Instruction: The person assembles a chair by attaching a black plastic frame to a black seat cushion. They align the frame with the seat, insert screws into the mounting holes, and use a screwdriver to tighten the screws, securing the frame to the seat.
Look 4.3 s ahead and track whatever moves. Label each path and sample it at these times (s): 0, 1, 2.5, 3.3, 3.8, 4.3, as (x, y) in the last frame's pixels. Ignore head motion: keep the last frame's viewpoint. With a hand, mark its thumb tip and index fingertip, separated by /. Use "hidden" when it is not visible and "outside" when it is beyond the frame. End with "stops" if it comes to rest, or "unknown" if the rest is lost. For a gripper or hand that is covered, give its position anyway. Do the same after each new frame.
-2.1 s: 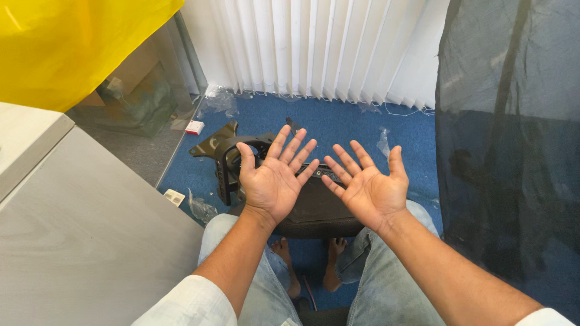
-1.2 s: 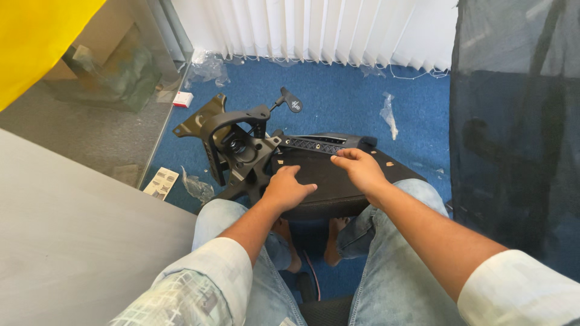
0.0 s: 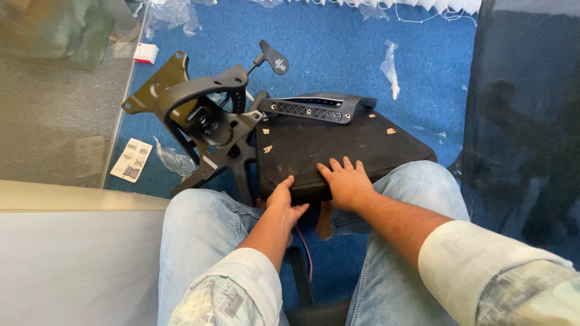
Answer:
black seat cushion: (337, 149) (332, 148) (320, 147) (345, 155) (311, 203) (311, 203)
black plastic loop frame with lattice bar: (313, 108) (313, 108) (320, 111) (325, 119) (320, 85) (220, 105)
left hand: (291, 176)/(289, 188) (288, 177)/(291, 184) (273, 174)/(280, 193) (295, 176)/(274, 181) (289, 89)/(273, 102) (194, 132)/(187, 140)
right hand: (329, 202)/(319, 163) (316, 160)/(325, 153) (323, 133)/(334, 119) (331, 141)/(358, 132) (303, 136)/(339, 129) (218, 171)/(235, 159)

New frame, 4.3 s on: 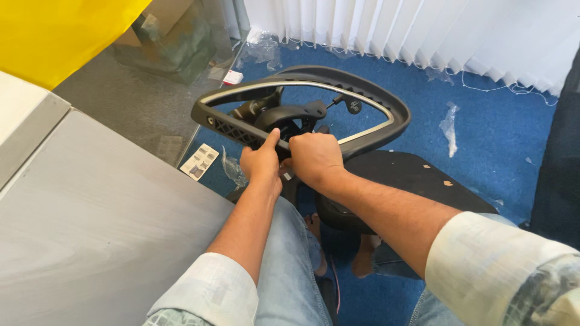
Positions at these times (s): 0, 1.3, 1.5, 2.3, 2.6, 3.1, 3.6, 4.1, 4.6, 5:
black seat cushion: (399, 181) (399, 181) (399, 181) (399, 181) (399, 181) (399, 181) (402, 178) (411, 172) (423, 156) (435, 162)
black plastic loop frame with lattice bar: (299, 116) (270, 108) (271, 107) (285, 104) (285, 102) (275, 108) stops
left hand: (278, 130)/(267, 137) (252, 132)/(257, 143) (252, 133)/(207, 131) (268, 122)/(255, 97) (271, 122)/(253, 97) (299, 141)/(298, 127) (338, 202)/(323, 214) (336, 185)/(339, 194) (338, 154)/(339, 169) (340, 156)/(341, 165)
right hand: (285, 167)/(302, 160) (296, 141)/(281, 108) (301, 133)/(286, 110) (329, 141)/(317, 108) (328, 141)/(319, 103) (353, 170)/(357, 146) (378, 243)/(368, 198) (391, 233)/(392, 184) (427, 151)/(409, 162) (428, 157)/(416, 165)

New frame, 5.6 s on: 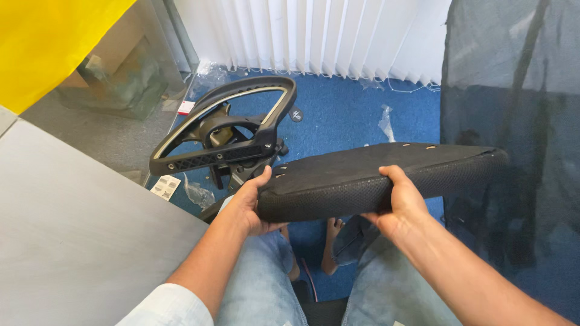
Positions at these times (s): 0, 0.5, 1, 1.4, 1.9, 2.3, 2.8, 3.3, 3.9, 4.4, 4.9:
black seat cushion: (376, 177) (433, 301) (392, 265) (390, 236) (385, 316) (363, 325) (347, 318) outside outside (391, 283) (381, 258)
black plastic loop frame with lattice bar: (227, 127) (227, 127) (227, 127) (227, 127) (227, 127) (227, 127) (227, 127) (227, 127) (227, 127) (227, 127) (206, 122)
left hand: (268, 165)/(287, 185) (272, 213)/(288, 219) (270, 217)/(281, 222) (271, 226)/(279, 230) (239, 281)/(247, 270) outside/(209, 308) (196, 232)/(203, 247) (186, 266)/(185, 265) (228, 237)/(229, 236) (230, 168)/(236, 181) (208, 137)/(213, 155)
right hand: (382, 167)/(375, 172) (436, 258)/(417, 254) (412, 147)/(422, 139) (445, 162)/(471, 162) (497, 254)/(519, 218) (470, 206)/(482, 219) (481, 210)/(490, 222) (481, 221)/(518, 204) (327, 222)/(335, 174) (339, 206)/(348, 166) (334, 202)/(342, 163)

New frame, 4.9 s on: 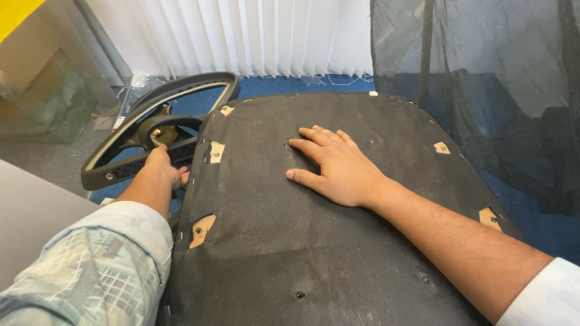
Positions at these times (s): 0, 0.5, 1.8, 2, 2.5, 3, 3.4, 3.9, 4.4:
black seat cushion: (335, 213) (339, 208) (336, 208) (336, 209) (336, 206) (316, 218) stops
black plastic loop frame with lattice bar: (159, 131) (163, 128) (152, 114) (154, 116) (162, 97) (201, 45) (333, 81) (435, 131) (461, 107)
left hand: (162, 146)/(171, 165) (158, 142)/(172, 147) (145, 102)/(153, 107) (150, 106)/(151, 111) (153, 84)/(154, 89) (195, 35)/(194, 35) (323, 65)/(305, 63) (424, 90)/(412, 84) (416, 187)/(409, 169)
right hand: (290, 176)/(293, 142) (290, 171)/(293, 136) (284, 175)/(287, 140) (284, 176)/(285, 140) (284, 174)/(286, 139) (345, 88)/(350, 84) (450, 103)/(449, 121) (467, 182)/(480, 175) (520, 116)/(517, 130)

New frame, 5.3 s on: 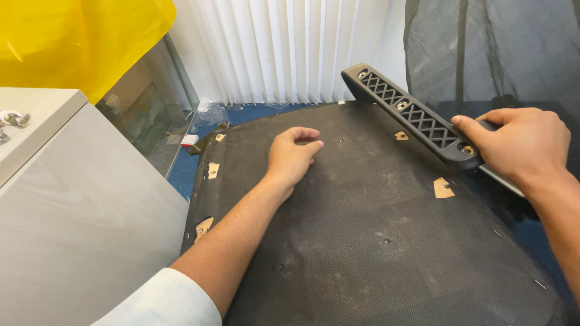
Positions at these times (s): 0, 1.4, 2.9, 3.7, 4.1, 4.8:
black plastic loop frame with lattice bar: (410, 116) (421, 129) (422, 146) (421, 146) (422, 149) (419, 142)
left hand: (321, 142)/(318, 134) (430, 166)/(424, 137) (423, 185)/(426, 158) (418, 183)/(426, 157) (320, 157)/(312, 145) (221, 168)/(235, 178)
right hand: (459, 122)/(482, 131) (469, 143)/(487, 158) (463, 167)/(466, 184) (412, 136)/(416, 165) (408, 140)/(412, 160) (403, 123)/(408, 150)

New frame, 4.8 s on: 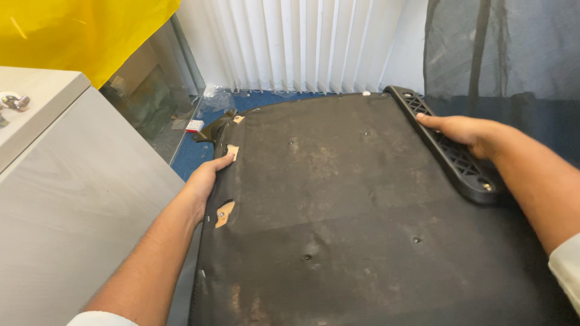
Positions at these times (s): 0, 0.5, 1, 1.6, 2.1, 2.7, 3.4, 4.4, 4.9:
black seat cushion: (353, 204) (375, 171) (345, 186) (328, 204) (351, 199) (386, 206) (388, 201) (392, 220) (388, 224)
black plastic loop frame with lattice bar: (435, 138) (403, 69) (335, 87) (301, 111) (298, 119) (292, 123) (251, 145) (240, 198) (241, 206)
left hand: (231, 155)/(244, 166) (271, 207)/(276, 212) (291, 277)/(278, 316) (295, 121)/(281, 110) (286, 123)/(263, 124) (284, 125)/(261, 135) (255, 146)/(245, 168) (239, 207)/(246, 225) (242, 212)/(250, 234)
right hand: (420, 117)/(423, 145) (387, 64)/(406, 79) (326, 85)/(348, 89) (302, 107)/(305, 112) (389, 182)/(387, 159) outside (510, 127)/(500, 137) (485, 164)/(493, 180) (468, 160)/(506, 155)

